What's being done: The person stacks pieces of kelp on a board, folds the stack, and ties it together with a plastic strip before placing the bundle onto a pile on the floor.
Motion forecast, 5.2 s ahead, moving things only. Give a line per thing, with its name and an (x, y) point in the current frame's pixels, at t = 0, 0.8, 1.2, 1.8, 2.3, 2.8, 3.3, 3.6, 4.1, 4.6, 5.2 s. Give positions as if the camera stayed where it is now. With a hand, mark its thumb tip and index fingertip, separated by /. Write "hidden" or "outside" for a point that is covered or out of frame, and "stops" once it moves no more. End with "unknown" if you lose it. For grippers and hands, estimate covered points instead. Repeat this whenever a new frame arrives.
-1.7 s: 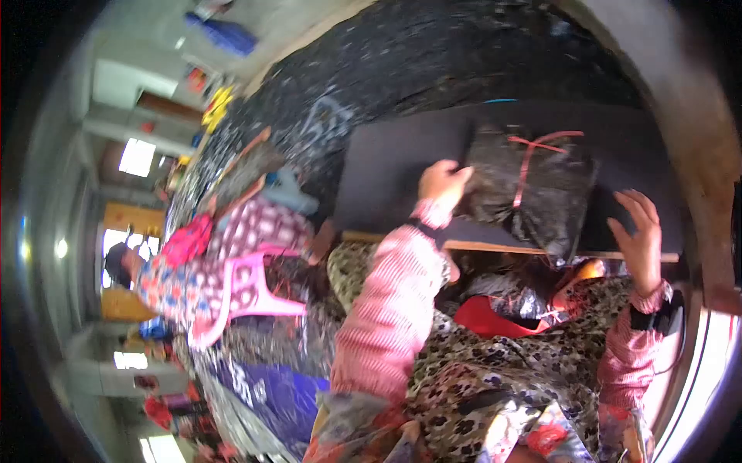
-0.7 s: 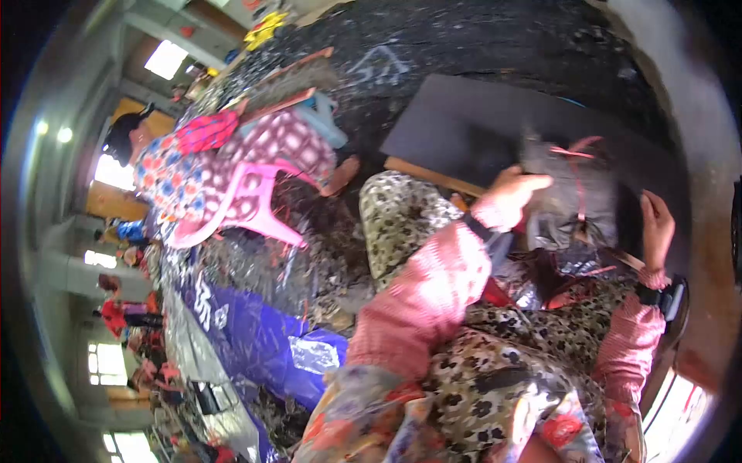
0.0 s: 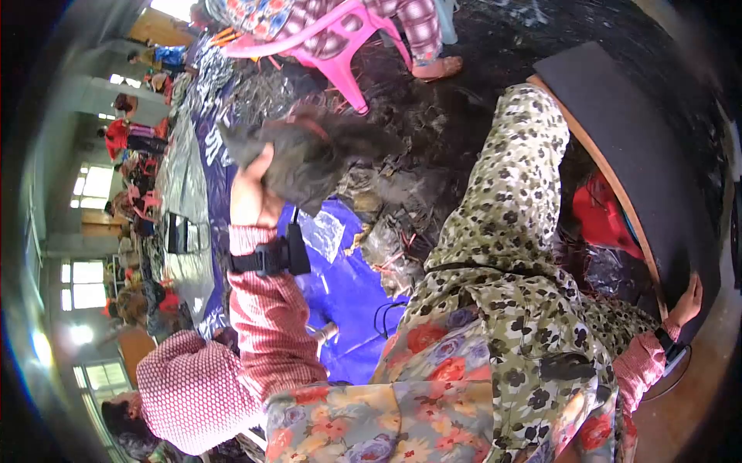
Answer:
folded kelp bundle tied with red strip: (299, 160) (242, 263) (341, 230) (393, 254) (393, 254) (403, 252) (392, 252) (390, 247) (391, 237) (385, 242) (391, 252)
left hand: (270, 149)/(275, 135) (219, 265)/(225, 258) (328, 242)/(333, 232) (434, 286)/(427, 279) (394, 290)/(390, 290) (417, 264)/(416, 257) (405, 288)/(397, 285) (396, 263)/(396, 260) (405, 240)/(406, 242) (428, 258)/(419, 241) (406, 295)/(401, 290)
right hand: (696, 277)/(697, 274) (696, 273)/(698, 272) (696, 274)/(699, 273) (692, 278)/(695, 278) (689, 276)/(693, 277) (693, 297)/(697, 297) (694, 285)/(698, 283) (698, 288)/(701, 287) (701, 301)/(706, 300) (698, 284)/(701, 281) (691, 256)/(696, 253)

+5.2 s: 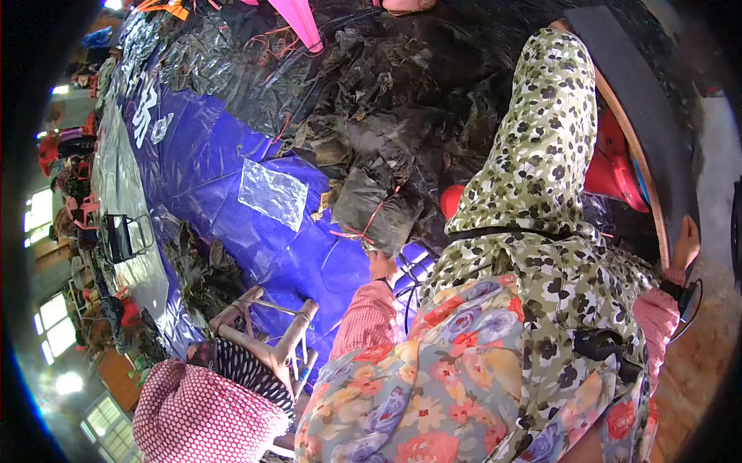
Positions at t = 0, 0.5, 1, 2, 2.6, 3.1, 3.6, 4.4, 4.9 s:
long ruffled kelp piece: hidden hidden hidden (416, 51) (410, 14) outside hidden hidden (682, 188)
left hand: (392, 256)/(383, 252) (412, 269)/(406, 264) (410, 259)/(405, 252) (428, 82)/(425, 70) (363, 17)/(355, 14) unknown
right hand: (686, 218)/(689, 216) (684, 217)/(685, 215) (681, 219)/(683, 215) (686, 261)/(687, 260) (683, 256)/(684, 253) (675, 240)/(677, 234) (677, 179)/(678, 172) unknown

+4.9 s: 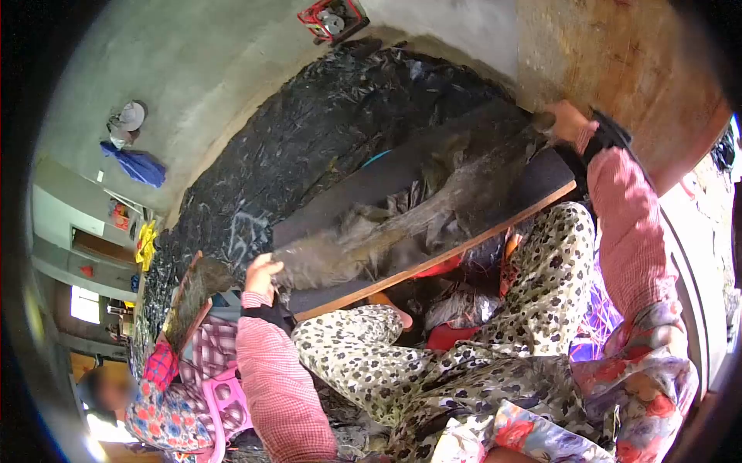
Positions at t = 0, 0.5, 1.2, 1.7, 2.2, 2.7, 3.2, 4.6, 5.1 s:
long ruffled kelp piece: (412, 214) (418, 226) (442, 207) (446, 201) (446, 189) (451, 181) (446, 189) (444, 203) (417, 221)
left hand: (277, 263)/(277, 253) (279, 273)/(274, 264) (376, 190)/(374, 190) (419, 167)/(416, 165) (446, 218)/(447, 199) (444, 221)/(447, 201) (502, 212)/(503, 192) (373, 275)/(373, 254) (307, 279)/(306, 269)
right hand: (550, 119)/(542, 104) (453, 198)/(443, 185) (437, 241)/(433, 230) (437, 239)/(433, 229) (550, 145)/(547, 137) (561, 154)/(561, 151) (525, 119)/(520, 116) (550, 141)/(556, 136) (438, 228)/(430, 206)

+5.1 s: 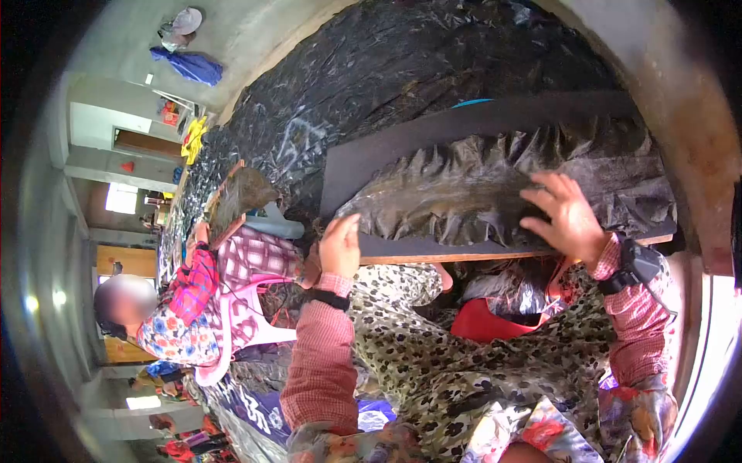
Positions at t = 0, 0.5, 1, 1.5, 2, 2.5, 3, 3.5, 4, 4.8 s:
long ruffled kelp piece: (499, 191) (506, 188) (501, 193) (508, 190) (506, 191) (481, 191) (465, 183) stops
long crumpled kelp piece: hidden hidden hidden hidden hidden hidden hidden (357, 321) (356, 325) (270, 348)
left hand: (356, 228)/(356, 216) (368, 207)/(356, 204) (336, 199)/(331, 184) (420, 201)/(426, 179) (435, 187)/(426, 156) (291, 303)/(280, 284) (407, 409)/(410, 407) (388, 341)/(384, 336) (382, 348)/(380, 344) (232, 382)/(224, 376)
right hand: (530, 223)/(530, 194) (525, 224)/(530, 213) (525, 227)/(529, 218) (528, 229)/(530, 217) (528, 230)/(530, 218) (525, 224)/(525, 212) (465, 321)/(461, 318) (511, 301)/(512, 296) (517, 296)/(520, 291) (507, 273)/(509, 272)

